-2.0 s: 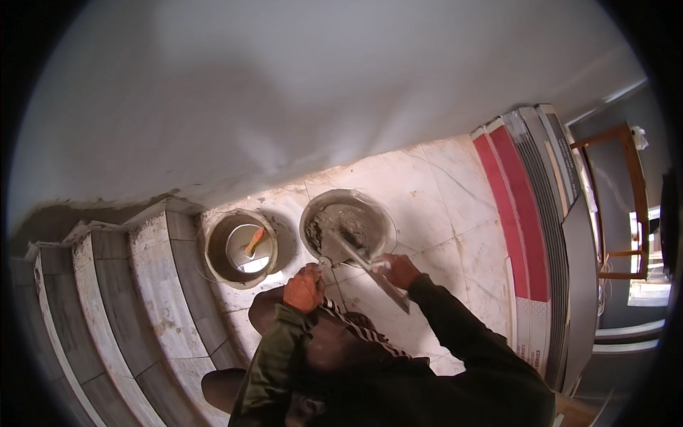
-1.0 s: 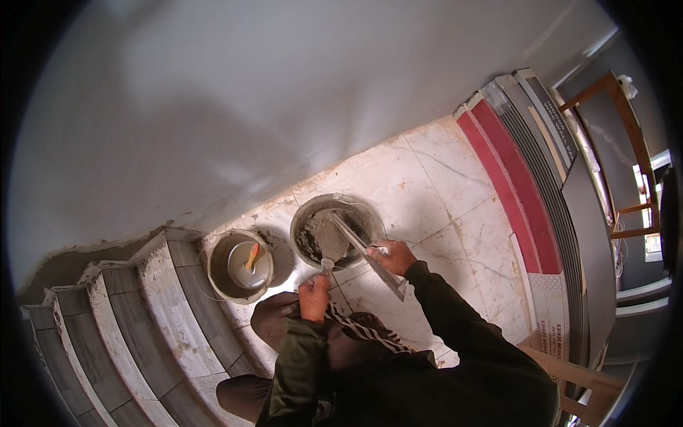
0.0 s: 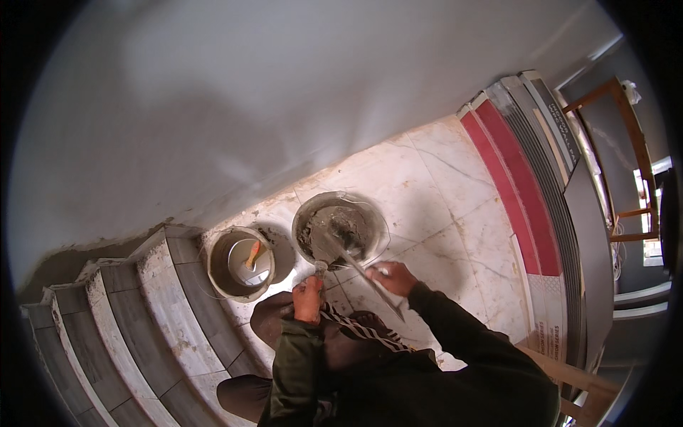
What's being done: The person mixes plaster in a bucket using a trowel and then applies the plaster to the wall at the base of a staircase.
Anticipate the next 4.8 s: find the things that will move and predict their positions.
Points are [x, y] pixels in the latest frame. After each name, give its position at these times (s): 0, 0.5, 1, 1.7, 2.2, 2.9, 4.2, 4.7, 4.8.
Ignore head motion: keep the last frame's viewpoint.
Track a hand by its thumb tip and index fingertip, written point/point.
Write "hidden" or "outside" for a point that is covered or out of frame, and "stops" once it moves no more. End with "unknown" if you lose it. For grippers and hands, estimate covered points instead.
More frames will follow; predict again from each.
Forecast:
wide putty knife with red and grey handle: [322, 264] [321, 261] [330, 268] [323, 268] [309, 272] [312, 256] [311, 287] [269, 288] [268, 288]
long rectangular plastering trowel: [368, 273] [369, 261] [369, 266] [372, 262] [354, 263] [370, 265] [353, 290] [349, 268] [308, 294]
left hand: [311, 275]/[320, 278] [309, 272]/[316, 279] [326, 286]/[324, 286] [317, 293]/[311, 275] [309, 300]/[302, 286] [312, 266]/[314, 265] [303, 289]/[312, 295] [274, 309]/[285, 306] [276, 309]/[287, 303]
right hand: [371, 275]/[371, 270] [374, 265]/[375, 259] [368, 268]/[370, 262] [375, 261]/[378, 257] [368, 263]/[370, 258] [383, 251]/[383, 249] [371, 282]/[371, 274] [364, 256]/[370, 237] [321, 276]/[319, 265]

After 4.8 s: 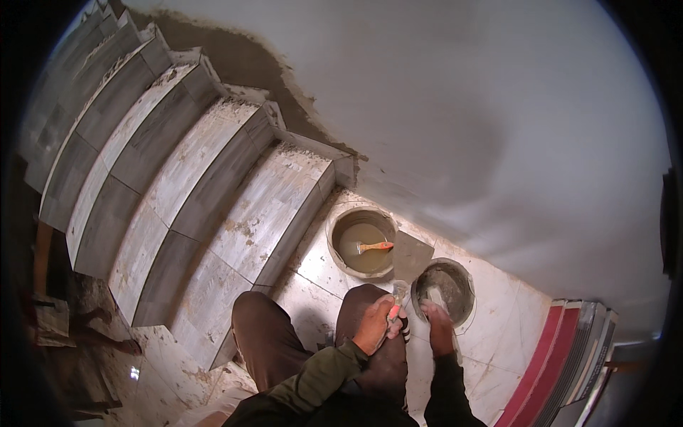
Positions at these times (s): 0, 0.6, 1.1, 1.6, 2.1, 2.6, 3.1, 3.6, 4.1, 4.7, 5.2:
wide putty knife with red and grey handle: [401, 282] [336, 259] [321, 282] [333, 276] [329, 284] [331, 275] [318, 257] [291, 181] [291, 164] [289, 138] [290, 138]
long rectangular plastering trowel: [441, 314] [461, 329] [479, 342] [479, 340] [482, 344] [432, 301] [411, 301] hidden hidden hidden hidden
left hand: [389, 300]/[399, 304] [341, 307]/[337, 280] [340, 295]/[349, 292] [349, 290]/[351, 284] [353, 298]/[353, 295] [350, 287]/[354, 285] [336, 270]/[341, 268] [228, 217]/[198, 203] [191, 225]/[166, 208] stops
right hand: [428, 311]/[428, 304] [339, 277]/[339, 272] [338, 313]/[345, 285] [459, 327]/[465, 329] [466, 346]/[479, 337] [450, 330]/[451, 327] [422, 304]/[432, 286] [296, 198]/[304, 192] [291, 172]/[301, 165] [291, 151]/[297, 138] [290, 149]/[295, 134]

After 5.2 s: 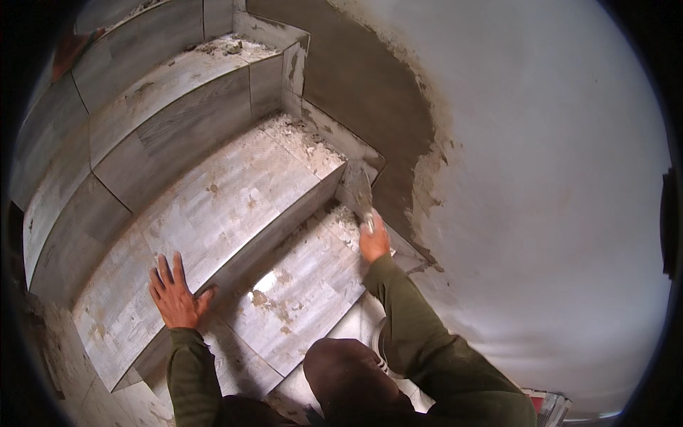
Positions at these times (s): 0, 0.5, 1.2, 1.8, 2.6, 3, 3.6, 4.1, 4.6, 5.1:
wide putty knife with red and grey handle: [367, 211] [350, 216] [355, 207] [356, 205] [358, 201] [356, 204] [355, 204] [355, 202] [368, 201] [372, 197]
right hand: [364, 226]/[373, 208] [346, 231]/[355, 217] [352, 216]/[358, 212] [352, 212]/[358, 208] [355, 206]/[361, 203] [353, 214]/[362, 208] [351, 212]/[359, 209] [353, 210]/[360, 208] [366, 212]/[373, 205] [371, 209]/[380, 200]

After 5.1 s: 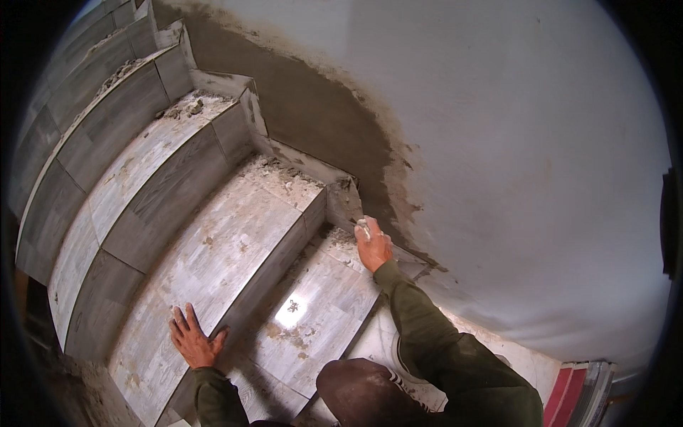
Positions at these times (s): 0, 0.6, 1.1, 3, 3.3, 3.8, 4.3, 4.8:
wide putty knife with red and grey handle: [357, 217] [360, 210] [351, 216] [341, 175] [322, 171] [313, 189] [329, 203] [351, 201]
right hand: [358, 229]/[367, 217] [363, 222]/[368, 205] [353, 227]/[360, 214] [344, 180]/[347, 175] [326, 170]/[336, 166] [325, 198]/[328, 182] [334, 224]/[342, 207] [362, 214]/[365, 195]

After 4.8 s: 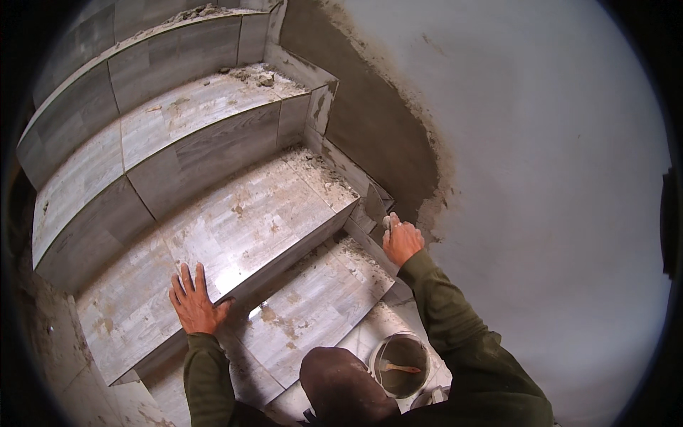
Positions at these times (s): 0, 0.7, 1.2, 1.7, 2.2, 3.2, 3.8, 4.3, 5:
wide putty knife with red and grey handle: [382, 217] [384, 213] [383, 206] [391, 223] [384, 209] [363, 212] [360, 205] [367, 218] [379, 223]
right hand: [389, 231]/[395, 216] [389, 224]/[396, 215] [385, 216]/[392, 210] [391, 236]/[401, 224] [383, 222]/[391, 213] [368, 232]/[374, 209] [365, 233]/[363, 204] [370, 242]/[377, 218] [382, 234]/[385, 224]

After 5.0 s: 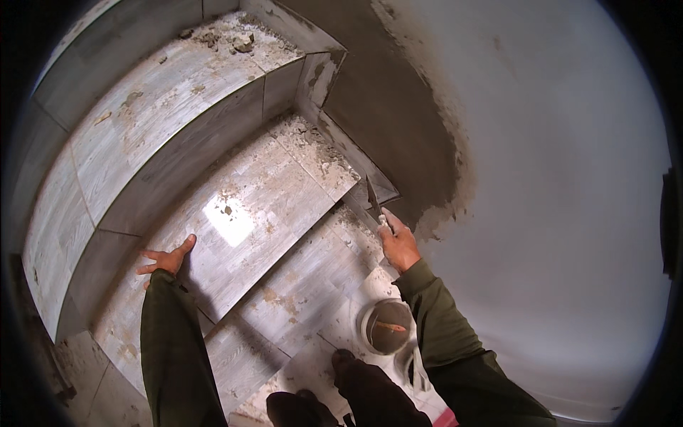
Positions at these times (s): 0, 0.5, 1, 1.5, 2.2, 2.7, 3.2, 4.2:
wide putty knife with red and grey handle: [379, 212] [377, 204] [375, 201] [376, 194] [361, 180] [355, 171] [345, 158] [324, 147]
left hand: [191, 239]/[143, 254] [191, 248]/[142, 262] [187, 253]/[139, 265] [190, 253]/[140, 267] [194, 258]/[143, 270] stops
right hand: [381, 228]/[385, 211] [378, 218]/[382, 204] [377, 215]/[381, 202] [378, 208]/[380, 195] [367, 194]/[370, 185] [359, 183]/[364, 174] [351, 171]/[357, 161] [322, 160]/[332, 150]

